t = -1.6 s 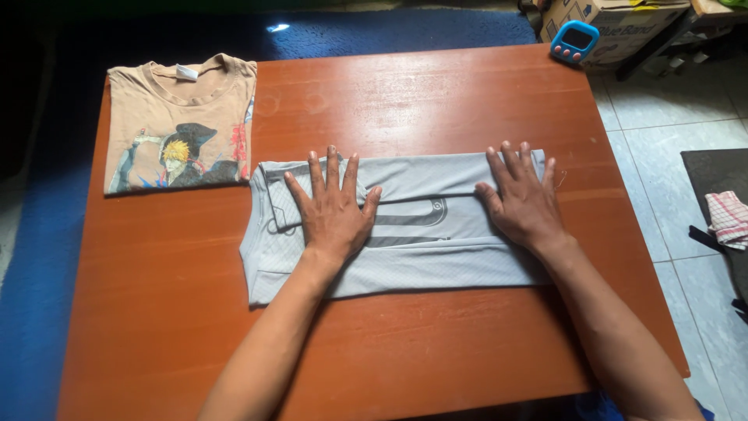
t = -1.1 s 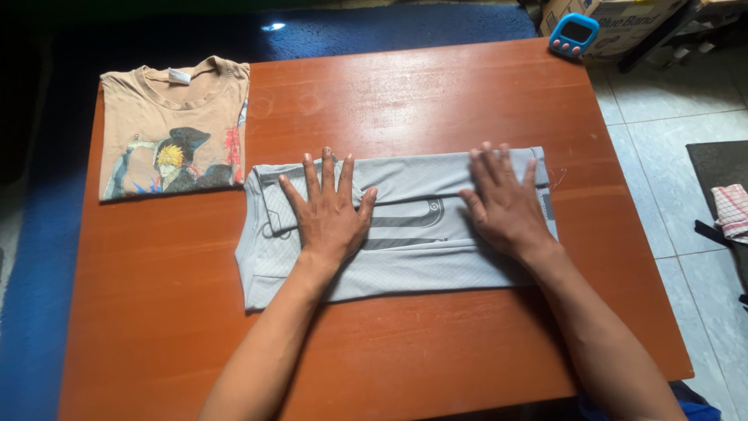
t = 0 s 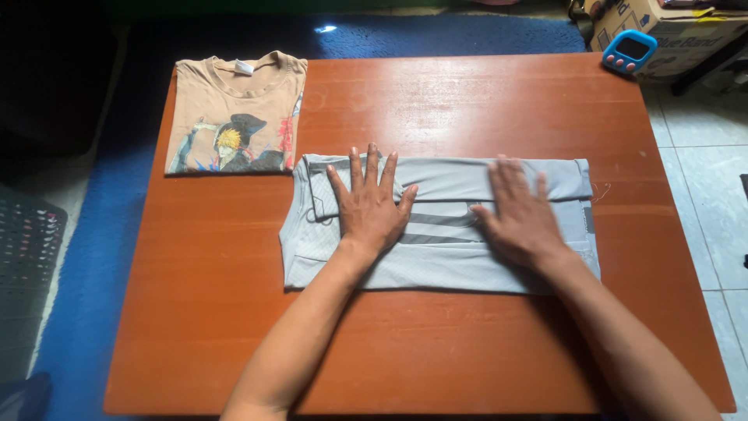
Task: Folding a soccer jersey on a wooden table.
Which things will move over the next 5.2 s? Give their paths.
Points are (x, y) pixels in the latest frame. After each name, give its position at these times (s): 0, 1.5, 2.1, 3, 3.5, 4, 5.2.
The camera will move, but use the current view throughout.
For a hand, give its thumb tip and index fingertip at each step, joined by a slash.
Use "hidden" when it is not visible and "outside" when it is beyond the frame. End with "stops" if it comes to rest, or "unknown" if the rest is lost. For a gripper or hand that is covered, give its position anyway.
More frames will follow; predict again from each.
light grey soccer jersey: (439, 225) (439, 225) (439, 225) (475, 261) (491, 269) (453, 257) (457, 323)
left hand: (415, 187)/(392, 151) (499, 218)/(500, 175) (495, 212)/(499, 178) (596, 355)/(591, 281) (472, 228)/(456, 180) (446, 199)/(454, 152) outside
right hand: (473, 205)/(493, 161) (536, 179)/(552, 144) (521, 208)/(537, 171) (601, 267)/(607, 238) (622, 280)/(616, 250) (542, 350)/(547, 322) outside

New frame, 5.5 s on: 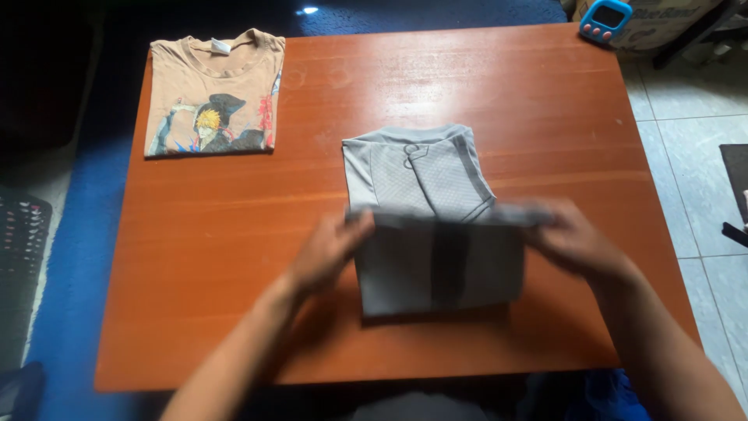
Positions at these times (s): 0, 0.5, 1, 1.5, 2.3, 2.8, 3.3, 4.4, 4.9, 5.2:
light grey soccer jersey: (428, 228) (423, 196) (420, 178) (425, 184) stops
left hand: (368, 230)/(374, 241) (360, 136)/(379, 152) (361, 122)/(348, 89) (430, 215)/(422, 166) (420, 161)/(412, 124) (411, 200)/(399, 155) (416, 215)/(396, 166) (402, 163)/(392, 122) (394, 177)/(371, 138) (419, 172)/(402, 129)
right hand: (527, 230)/(500, 214) (481, 144)/(466, 143) (473, 119)/(492, 87) (431, 222)/(453, 169) (428, 151)/(440, 114) (443, 200)/(466, 154) (424, 230)/(437, 179) (418, 177)/(429, 130) (465, 198)/(478, 154) (432, 196)/(439, 147)

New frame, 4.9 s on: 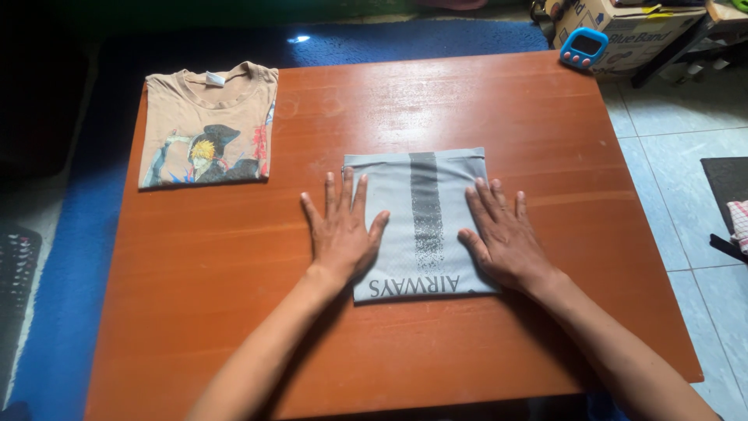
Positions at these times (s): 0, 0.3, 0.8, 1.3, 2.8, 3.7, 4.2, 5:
light grey soccer jersey: (421, 225) (421, 225) (421, 225) (421, 225) (420, 194) (362, 215) (363, 166) (195, 131)
left hand: (389, 212)/(365, 174) (414, 207)/(395, 165) (398, 213)/(376, 172) (428, 275)/(411, 224) (374, 157)/(437, 147) (276, 183)/(315, 170) (318, 137)/(306, 104) (141, 111)/(134, 83)
right hand: (460, 231)/(470, 187) (427, 230)/(432, 182) (474, 220)/(504, 177) (453, 278)/(466, 227) (404, 209)/(406, 180) (413, 178)/(414, 127) (410, 128)/(419, 69) (248, 103)/(233, 50)

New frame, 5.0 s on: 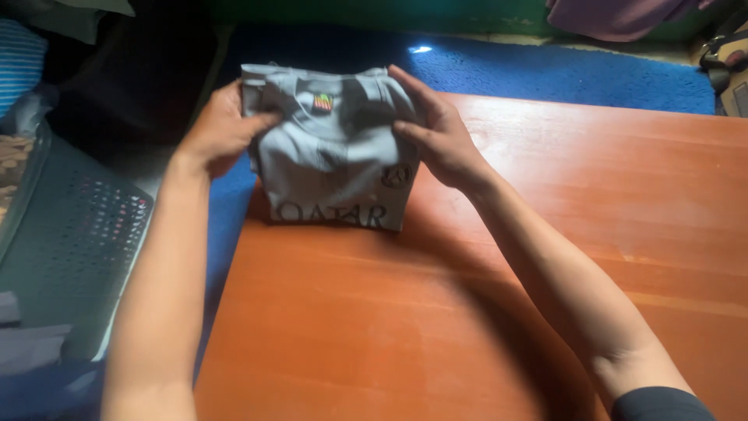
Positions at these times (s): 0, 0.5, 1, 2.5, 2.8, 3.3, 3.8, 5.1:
light grey soccer jersey: (333, 150) (344, 145) (352, 146) (348, 137) stops
left hand: (282, 118)/(282, 89) (292, 123)/(274, 96) (319, 93)/(307, 97) (298, 185)/(269, 153) (282, 179)/(270, 163) (302, 131)/(289, 134) (310, 111)/(300, 96) (353, 152)/(340, 116)
right hand: (394, 129)/(392, 70) (400, 134)/(414, 97) (412, 86)/(419, 80) (383, 206)/(362, 180) (386, 204)/(369, 186) (412, 97)/(422, 87) (409, 92)/(413, 73) (377, 205)/(375, 157)

